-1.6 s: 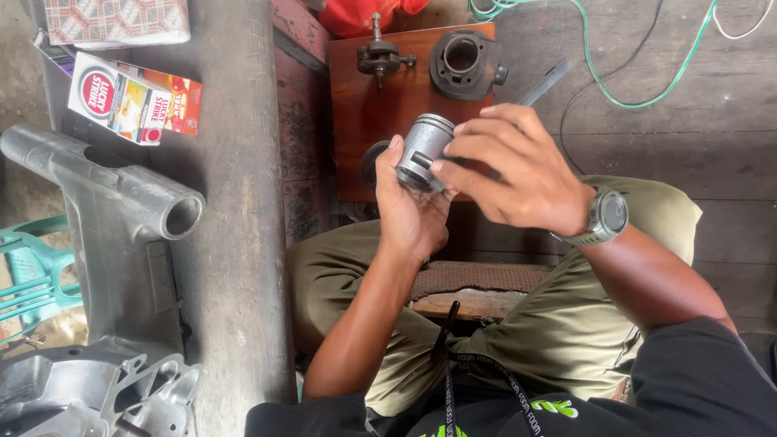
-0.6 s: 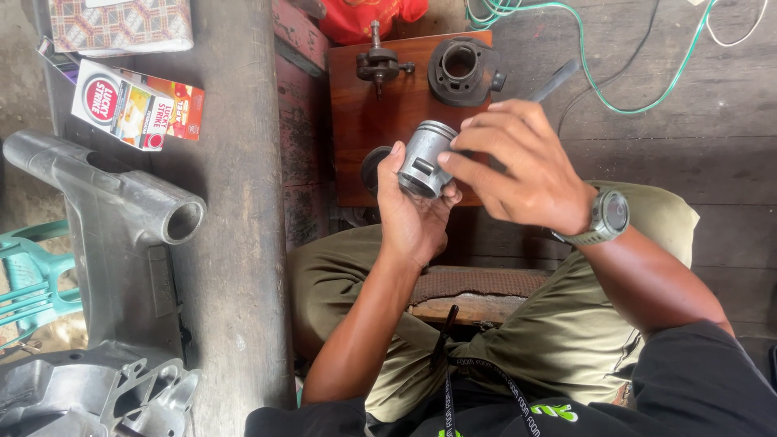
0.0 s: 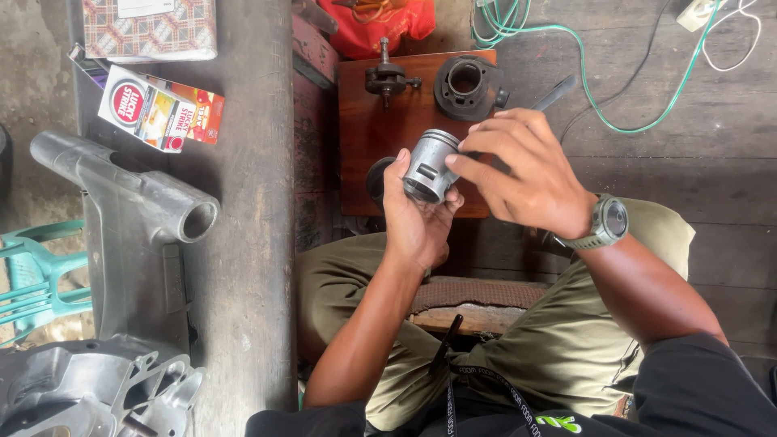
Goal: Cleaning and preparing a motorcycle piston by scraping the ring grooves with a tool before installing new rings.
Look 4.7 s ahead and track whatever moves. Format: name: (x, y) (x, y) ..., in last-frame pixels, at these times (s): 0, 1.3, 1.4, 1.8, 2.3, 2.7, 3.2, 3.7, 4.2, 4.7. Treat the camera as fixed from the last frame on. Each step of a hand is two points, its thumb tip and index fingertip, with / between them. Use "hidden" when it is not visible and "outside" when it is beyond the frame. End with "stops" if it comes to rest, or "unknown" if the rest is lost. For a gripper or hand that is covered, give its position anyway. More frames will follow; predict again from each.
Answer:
flat gray scraping tool: (510, 127) (500, 138) (502, 137) (499, 147) (499, 148) (501, 144) (508, 141) (495, 158) (505, 153) (514, 142)
right hand: (468, 161)/(455, 167) (466, 166)/(448, 172) (468, 167)/(447, 174) (463, 178)/(443, 186) (464, 178)/(444, 186) (464, 172)/(445, 178) (474, 166)/(451, 171) (457, 184)/(440, 192) (464, 175)/(444, 184) (476, 159)/(455, 165)

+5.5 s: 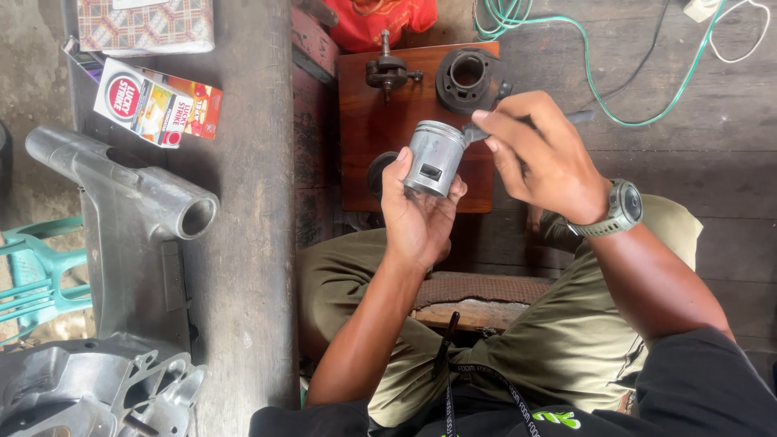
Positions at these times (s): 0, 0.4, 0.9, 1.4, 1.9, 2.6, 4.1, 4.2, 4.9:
flat gray scraping tool: (524, 125) (515, 120) (501, 134) (503, 126) (502, 134) (493, 138) (492, 141) (496, 130) (493, 132)
left hand: (402, 144)/(440, 157) (416, 158)/(431, 115) (415, 160)/(435, 125) (409, 158)/(418, 109) (416, 161)/(423, 120) (416, 158)/(425, 125) (414, 166)/(422, 132) stops
right hand: (496, 137)/(479, 121) (512, 126)/(510, 107) (494, 144)/(481, 135) (495, 135)/(482, 130) (494, 142)/(478, 137) (487, 147)/(473, 145) (492, 144)/(475, 140) (497, 137)/(482, 131) (494, 140)/(479, 131)

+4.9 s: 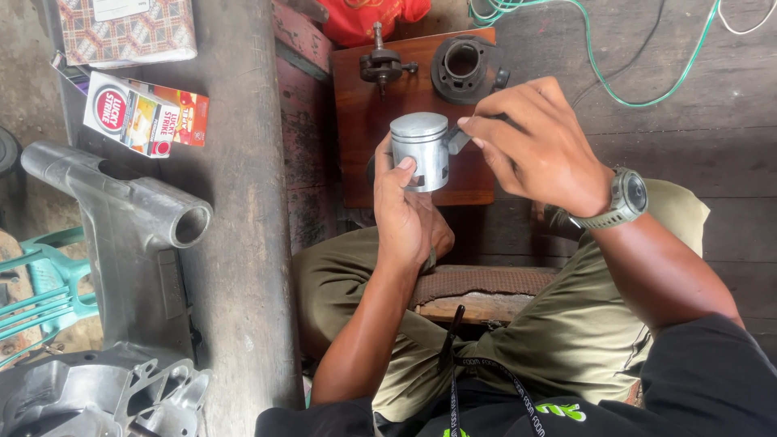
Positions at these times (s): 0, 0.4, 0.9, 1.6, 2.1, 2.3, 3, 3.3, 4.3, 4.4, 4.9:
silver motorcycle piston: (420, 152) (421, 148) (425, 147) (423, 147) (424, 147) (422, 147) (426, 147) (427, 146) (437, 123) (437, 124) (445, 135)
flat gray scraping tool: (482, 125) (484, 117) (485, 130) (483, 126) (483, 132) (482, 126) (485, 130) (486, 126) (492, 123) (497, 115) (503, 124)
left hand: (409, 162)/(408, 127) (417, 162)/(405, 123) (429, 163)/(404, 122) (431, 162)/(400, 122) (434, 165)/(399, 123) (433, 165)/(396, 123) (436, 163)/(401, 123) (438, 163)/(404, 124) (446, 140)/(414, 96) (447, 142)/(413, 97) (456, 154)/(423, 110)
right hand: (483, 132)/(468, 125) (485, 123)/(470, 119) (484, 138)/(468, 129) (480, 137)/(468, 124) (478, 143)/(466, 131) (479, 137)/(469, 125) (482, 136)/(467, 127) (485, 130)/(469, 124) (489, 130)/(476, 123) (495, 123)/(481, 116) (502, 133)/(486, 121)

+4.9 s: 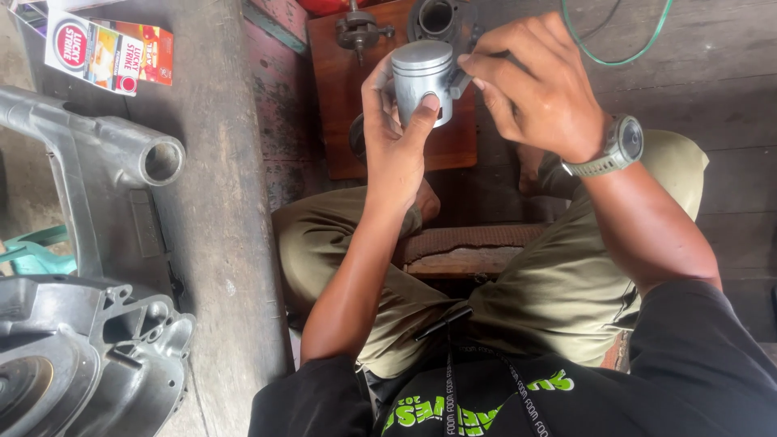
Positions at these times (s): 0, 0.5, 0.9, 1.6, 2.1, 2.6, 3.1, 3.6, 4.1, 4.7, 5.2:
silver motorcycle piston: (422, 83) (420, 102) (421, 109) (419, 115) (415, 116) (412, 117) (412, 117) (411, 119) stops
flat gray scraping tool: (484, 64) (489, 76) (489, 88) (489, 89) (486, 93) (493, 77) stops
left hand: (434, 101)/(399, 57) (429, 119)/(401, 81) (426, 128)/(400, 87) (424, 131)/(397, 93) (420, 132)/(396, 95) (416, 130)/(395, 94) (413, 133)/(393, 95) (410, 137)/(395, 96) (406, 140)/(392, 97) (405, 139)/(396, 99) (403, 143)/(400, 100)
right hand: (482, 75)/(466, 63) (476, 88)/(455, 88) (482, 101)/(455, 101) (475, 101)/(452, 99) (474, 106)/(449, 104) (473, 87)/(451, 87) (469, 91)/(450, 91) (467, 95)/(446, 98) (476, 85)/(451, 90) (466, 107)/(444, 102) (486, 91)/(454, 88)

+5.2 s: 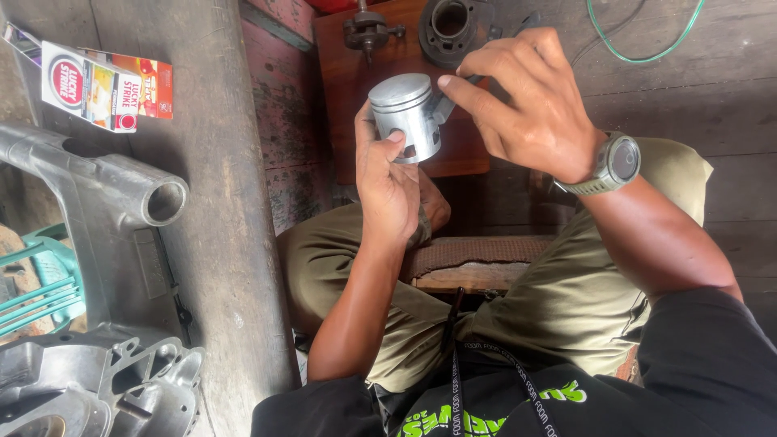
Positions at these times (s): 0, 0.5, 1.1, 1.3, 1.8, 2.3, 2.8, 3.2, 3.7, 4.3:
silver motorcycle piston: (404, 118) (406, 118) (405, 118) (406, 119) (404, 121) (408, 124) (407, 126) (406, 127) (404, 129) (402, 134)
flat gray scraping tool: (482, 68) (478, 83) (477, 76) (474, 91) (473, 84) (474, 78) (473, 97) (472, 96) (476, 83) (473, 93)
left hand: (398, 136)/(394, 93) (398, 137)/(392, 95) (395, 137)/(394, 98) (394, 138)/(395, 99) (388, 138)/(403, 104) (384, 124)/(412, 101) (374, 124)/(415, 98) (373, 125)/(412, 100) (368, 123)/(419, 91) (363, 125)/(414, 100)
right hand: (479, 80)/(446, 79) (470, 97)/(441, 93) (478, 85)/(443, 87) (470, 104)/(439, 104) (476, 96)/(443, 94) (481, 84)/(448, 81) (470, 107)/(445, 104) (470, 107)/(442, 105) (481, 87)/(449, 88) (475, 99)/(447, 98)

